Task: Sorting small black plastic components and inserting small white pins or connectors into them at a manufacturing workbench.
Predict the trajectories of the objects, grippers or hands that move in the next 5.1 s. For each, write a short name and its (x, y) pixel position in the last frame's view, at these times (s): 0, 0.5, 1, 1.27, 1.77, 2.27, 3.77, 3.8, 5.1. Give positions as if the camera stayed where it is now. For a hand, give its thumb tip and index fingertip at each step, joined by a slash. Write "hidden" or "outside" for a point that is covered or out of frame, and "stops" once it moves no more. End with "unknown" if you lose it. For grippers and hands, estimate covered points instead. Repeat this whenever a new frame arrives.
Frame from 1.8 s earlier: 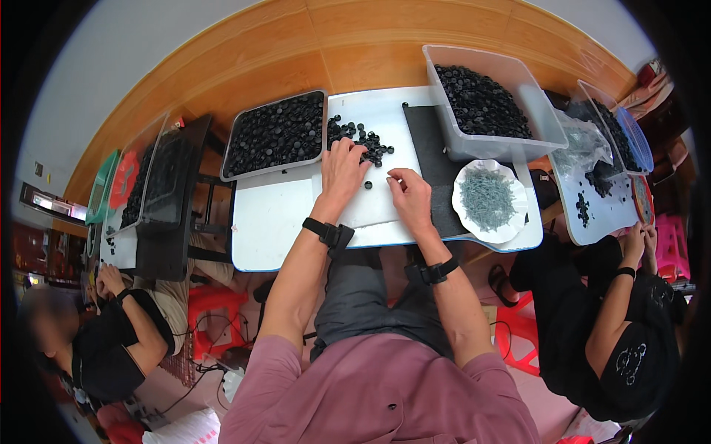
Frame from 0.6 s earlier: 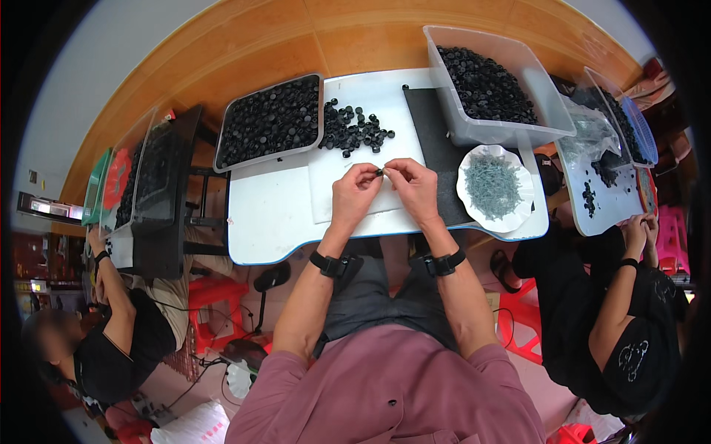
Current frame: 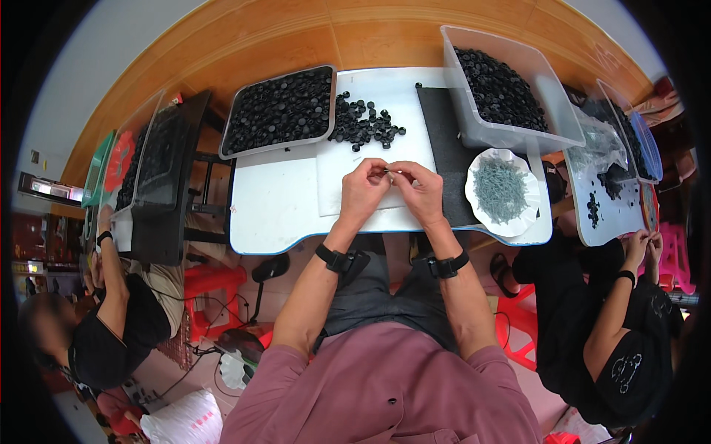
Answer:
left hand: (389, 175)/(385, 165) (388, 176)/(388, 165) (384, 174)/(384, 162) (383, 175)/(383, 160) (384, 175)/(384, 161) (386, 175)/(385, 164) (382, 173)/(381, 167) (382, 172)/(382, 167) (375, 172)/(376, 158)

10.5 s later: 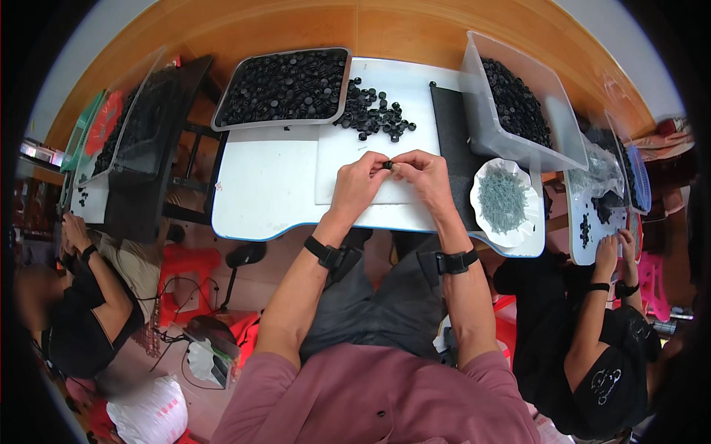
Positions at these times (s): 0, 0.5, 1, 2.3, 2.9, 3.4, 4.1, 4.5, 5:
small black plastic cap: hidden hidden hidden hidden (362, 134) (364, 131) (391, 164) stops
left hand: (388, 170)/(384, 159) (392, 170)/(388, 159) (391, 171)/(390, 160) (340, 120)/(336, 109) (363, 140)/(359, 130) (371, 134)/(363, 125) (380, 158)/(376, 145) (362, 143)/(361, 136) (355, 142)/(358, 141)

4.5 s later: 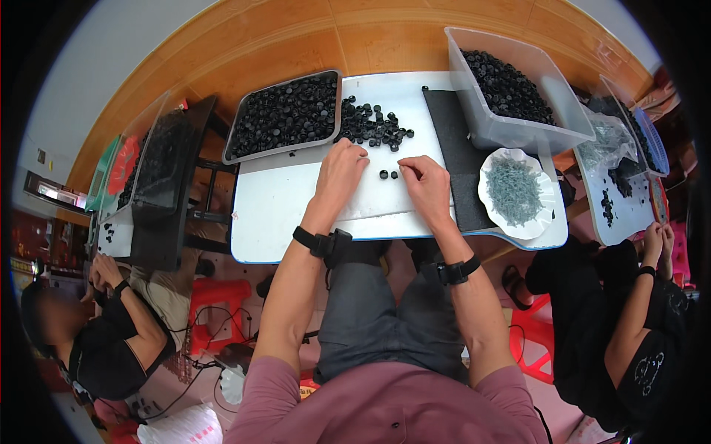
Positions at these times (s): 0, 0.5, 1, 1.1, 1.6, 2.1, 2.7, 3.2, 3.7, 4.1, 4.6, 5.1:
small black plastic cap: (394, 174) (394, 174) (394, 174) (394, 174) (394, 173) (384, 173) (380, 171) (393, 168) stops
small pale pin: hidden hidden (388, 164) (393, 165) (404, 160) (398, 163) (405, 162) (401, 164) (398, 168) (397, 168) (394, 168) hidden
left hand: (365, 158)/(363, 151) (358, 159)/(362, 157) (381, 159)/(383, 157) (387, 162)/(390, 161) (393, 182)/(389, 169) (381, 171)/(382, 165) (390, 180)/(384, 164) (391, 174)/(388, 164) stops

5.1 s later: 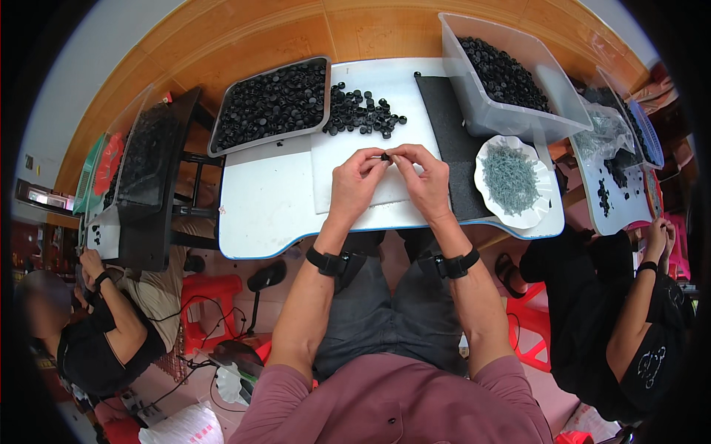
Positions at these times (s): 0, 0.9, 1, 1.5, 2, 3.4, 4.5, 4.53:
left hand: (384, 164)/(382, 153) (382, 164)/(380, 155) (383, 164)/(380, 155) (384, 165)/(380, 156) (385, 165)/(380, 157) (383, 162)/(384, 157) (359, 164)/(349, 146) (358, 164)/(348, 145)

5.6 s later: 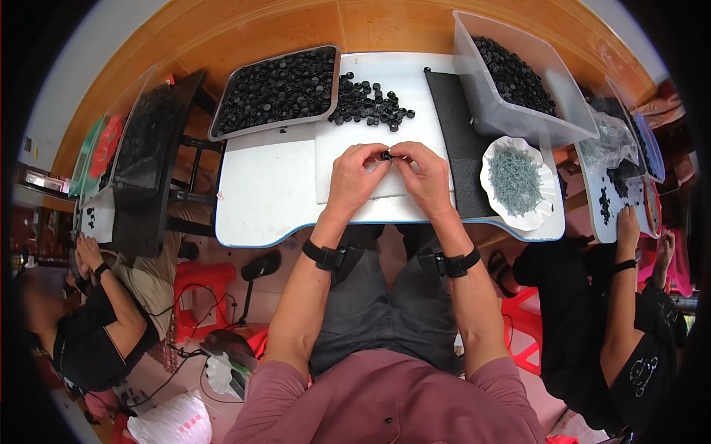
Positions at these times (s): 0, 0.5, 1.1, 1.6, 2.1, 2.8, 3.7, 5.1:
left hand: (388, 162)/(385, 147) (390, 163)/(387, 149) (388, 161)/(383, 147) (387, 162)/(384, 149) (390, 163)/(386, 150) (390, 163)/(386, 149) (388, 165)/(383, 148) (301, 83)/(289, 58)

